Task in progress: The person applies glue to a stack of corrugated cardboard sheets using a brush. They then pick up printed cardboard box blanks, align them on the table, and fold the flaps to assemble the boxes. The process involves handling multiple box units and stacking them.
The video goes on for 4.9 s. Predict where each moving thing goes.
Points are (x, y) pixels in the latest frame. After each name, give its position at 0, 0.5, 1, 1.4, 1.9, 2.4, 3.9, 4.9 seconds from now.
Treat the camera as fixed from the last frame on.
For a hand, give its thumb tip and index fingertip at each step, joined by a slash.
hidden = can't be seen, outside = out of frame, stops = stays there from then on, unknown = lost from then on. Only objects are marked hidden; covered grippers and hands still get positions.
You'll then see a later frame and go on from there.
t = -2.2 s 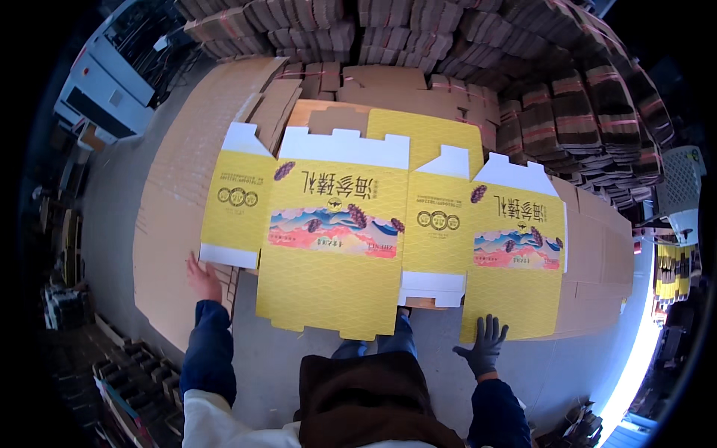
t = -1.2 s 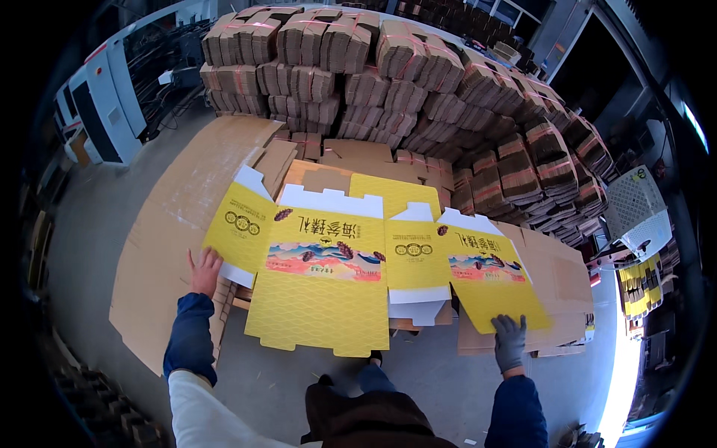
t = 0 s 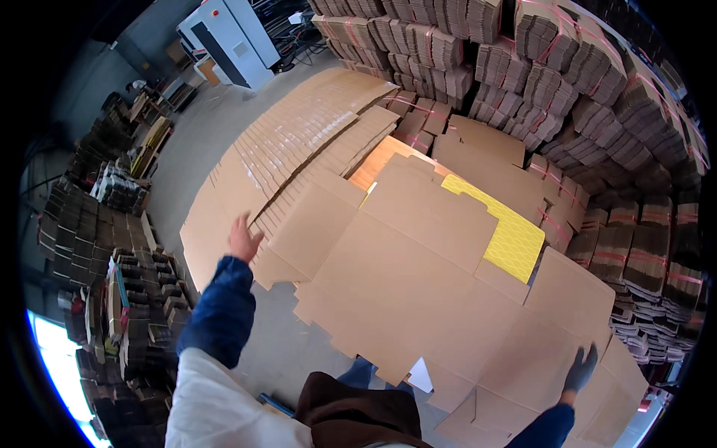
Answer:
large joined yellow printed box blank: (431, 286) (461, 312) (462, 297) (425, 275) (422, 281) (418, 280) (413, 286) (414, 289)
left hand: (273, 233)/(261, 213) (245, 251)/(255, 248) (275, 259)/(277, 244) (303, 288)/(307, 269) (341, 319)/(356, 307) (341, 318)/(358, 306) (342, 324)/(359, 305) (347, 323)/(361, 305)
right hand: (589, 357)/(600, 353) (544, 427)/(545, 436) (564, 435)/(572, 426) (383, 376)/(406, 350) (381, 361)/(388, 339) (379, 380)/(378, 376) (390, 358)/(378, 359) (388, 360)/(380, 359)

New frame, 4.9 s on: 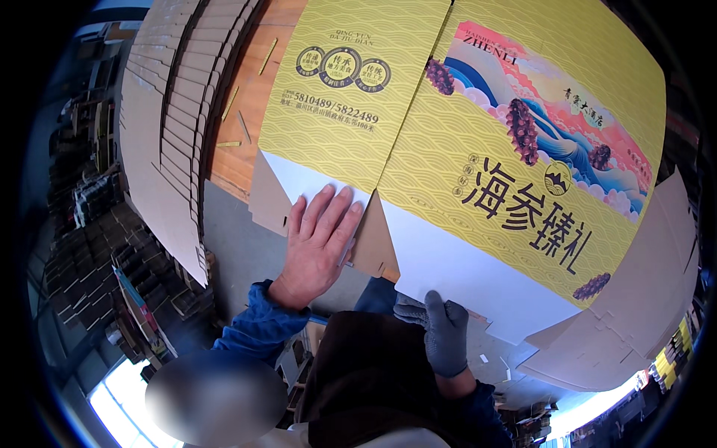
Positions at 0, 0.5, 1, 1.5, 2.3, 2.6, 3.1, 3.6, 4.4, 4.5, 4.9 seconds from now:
large joined yellow printed box blank: (448, 146) (470, 114) (473, 111) (469, 116) (481, 90) (480, 90) (483, 96) (497, 102) stops
yellow printed half blank with rounded lid flap: hidden hidden hidden hidden hidden hidden hidden (673, 336) (633, 284) (628, 288) (638, 306)
left hand: (343, 242)/(358, 205) (346, 245)/(357, 210) (342, 246)/(352, 212) (348, 254)/(355, 216) (353, 165)/(359, 133) (348, 168)/(354, 137) (358, 156)/(364, 124) (353, 158)/(353, 122) (574, 301)/(593, 286) (584, 288)/(600, 268) (507, 105)/(511, 63)
right hand: (433, 294)/(417, 289) (431, 326)/(439, 313) (414, 103)/(423, 62) (413, 96)/(424, 66) (369, 32)/outside outside (344, 78)/(352, 36) (312, 133)/(338, 85) (632, 349)/(637, 350) (634, 342)/(640, 343) (658, 298)/(672, 293)

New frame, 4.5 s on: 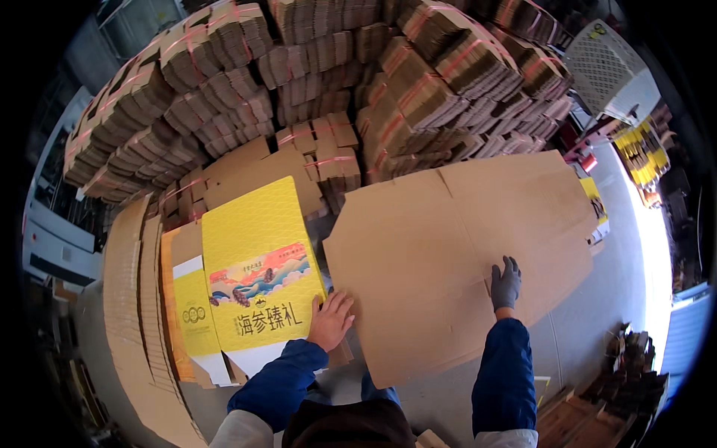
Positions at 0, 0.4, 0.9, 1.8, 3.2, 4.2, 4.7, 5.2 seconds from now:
yellow printed half blank with glue tab: hidden hidden hidden hidden (167, 328) (190, 336) (184, 333) (184, 333)
yellow printed half blank with rounded lid flap: (454, 258) (454, 259) (467, 248) (467, 248) (467, 248) (467, 248) (458, 254) (430, 264)
plain brown die-cut cardboard sheet: (258, 179) (258, 179) (258, 179) (264, 202) hidden hidden hidden hidden
left hand: (346, 318)/(344, 301) (244, 292)/(235, 276) (247, 300)/(237, 283) (254, 312)/(241, 300) (144, 349)/(151, 337) (182, 372)/(182, 356) (221, 348)/(218, 333) (367, 337)/(358, 328)
right hand: (493, 268)/(503, 258) (400, 257)/(406, 239) (313, 176)/(319, 173) (313, 183)/(316, 184) (267, 379)/(248, 372) (246, 396)/(235, 379) (517, 277)/(531, 266) (534, 263)/(528, 260)

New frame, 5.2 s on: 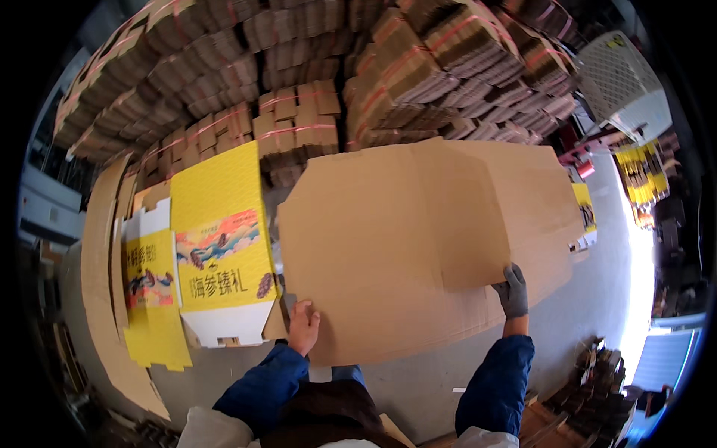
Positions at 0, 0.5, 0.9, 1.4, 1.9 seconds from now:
yellow printed half blank with rounded lid flap: (398, 246) (486, 214) (265, 235) (273, 262) (251, 268)
left hand: (317, 314)/(310, 303) (260, 341)/(256, 328) (205, 363)/(209, 359) (213, 328)/(212, 324) (194, 334)/(187, 320)
right hand: (508, 266)/(503, 261) (669, 288)/(670, 265) (205, 315)/(194, 297) (200, 225)/(195, 211) (184, 219)/(189, 214)

